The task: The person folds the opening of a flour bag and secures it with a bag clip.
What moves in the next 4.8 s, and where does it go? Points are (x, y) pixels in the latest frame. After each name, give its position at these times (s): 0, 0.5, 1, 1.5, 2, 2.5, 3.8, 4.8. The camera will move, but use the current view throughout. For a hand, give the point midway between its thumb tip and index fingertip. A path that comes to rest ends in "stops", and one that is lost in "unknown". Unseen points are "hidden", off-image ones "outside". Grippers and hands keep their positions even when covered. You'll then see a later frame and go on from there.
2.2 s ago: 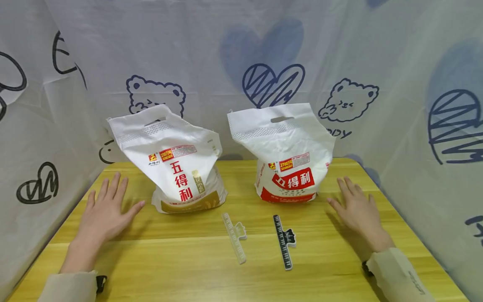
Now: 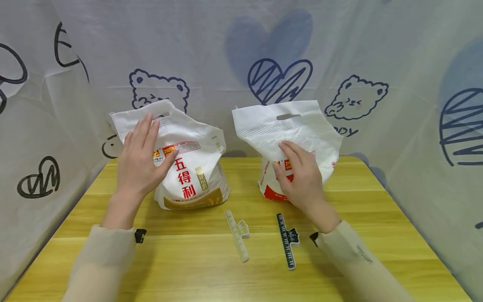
left hand: (170, 137) (179, 126) (184, 115) (187, 113) (186, 116) (183, 119) (176, 138) (179, 136)
right hand: (274, 154) (247, 147) (223, 136) (212, 132) (209, 132) (209, 134) (209, 146) (209, 146)

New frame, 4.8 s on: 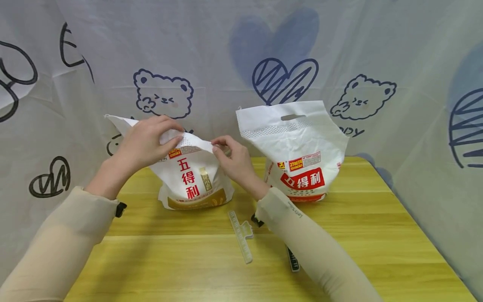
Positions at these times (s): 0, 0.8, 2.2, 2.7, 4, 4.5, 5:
right hand: (213, 146) (214, 144) (220, 149) (228, 168) (242, 220) (245, 222) (244, 218)

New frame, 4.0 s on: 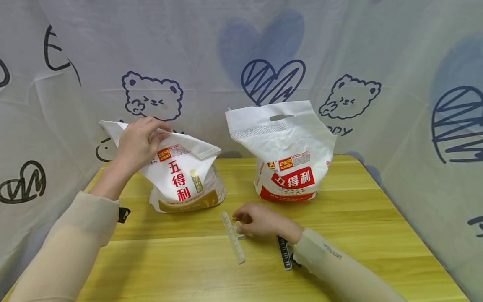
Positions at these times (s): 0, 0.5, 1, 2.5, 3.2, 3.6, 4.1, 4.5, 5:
pale translucent bag clip: (233, 237) (234, 236) (233, 229) (232, 201) (226, 175) (220, 161) (215, 148) (209, 139) (200, 130)
right hand: (234, 220) (237, 222) (236, 218) (238, 194) (233, 172) (229, 158) (224, 145) (217, 136) (209, 127)

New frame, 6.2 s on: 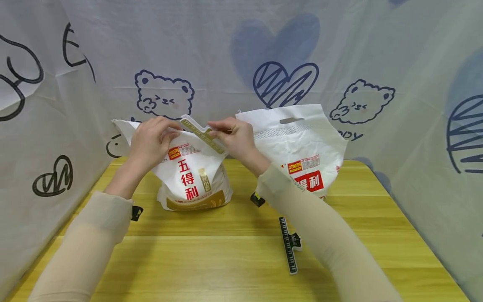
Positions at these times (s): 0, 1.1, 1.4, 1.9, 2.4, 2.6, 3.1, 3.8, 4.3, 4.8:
pale translucent bag clip: (204, 134) (199, 149) (197, 149) (202, 147) (220, 155) stops
left hand: (181, 132) (173, 131) (174, 131) (178, 128) (189, 119) (196, 116) (227, 110) (271, 110) (295, 111) (304, 114)
right hand: (209, 130) (201, 139) (200, 138) (202, 135) (222, 133) (234, 132) (270, 130) (321, 129) (340, 132) (338, 136)

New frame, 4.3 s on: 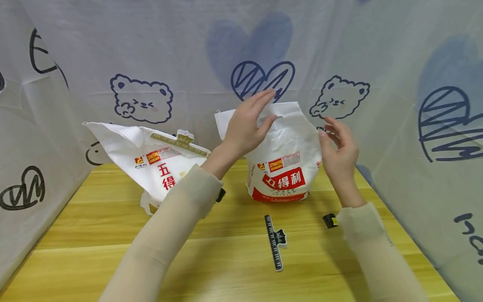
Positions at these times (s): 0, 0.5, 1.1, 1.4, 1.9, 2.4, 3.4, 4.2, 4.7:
left hand: (272, 107) (282, 111) (285, 111) (285, 114) (282, 125) (279, 134) stops
right hand: (317, 126) (317, 131) (312, 139) (313, 142) (314, 144) (312, 145) (307, 146) (308, 145) (306, 150)

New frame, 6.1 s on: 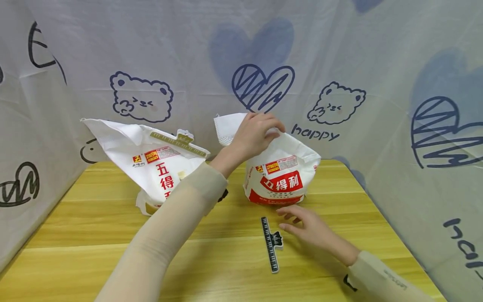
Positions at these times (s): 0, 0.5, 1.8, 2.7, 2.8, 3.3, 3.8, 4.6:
black bag clip: (271, 243) (271, 243) (272, 243) (277, 236) (277, 234) (285, 222) (294, 204) (308, 182)
right hand: (275, 215) (272, 228) (273, 229) (279, 225) (281, 224) (288, 213) (298, 199) (312, 177)

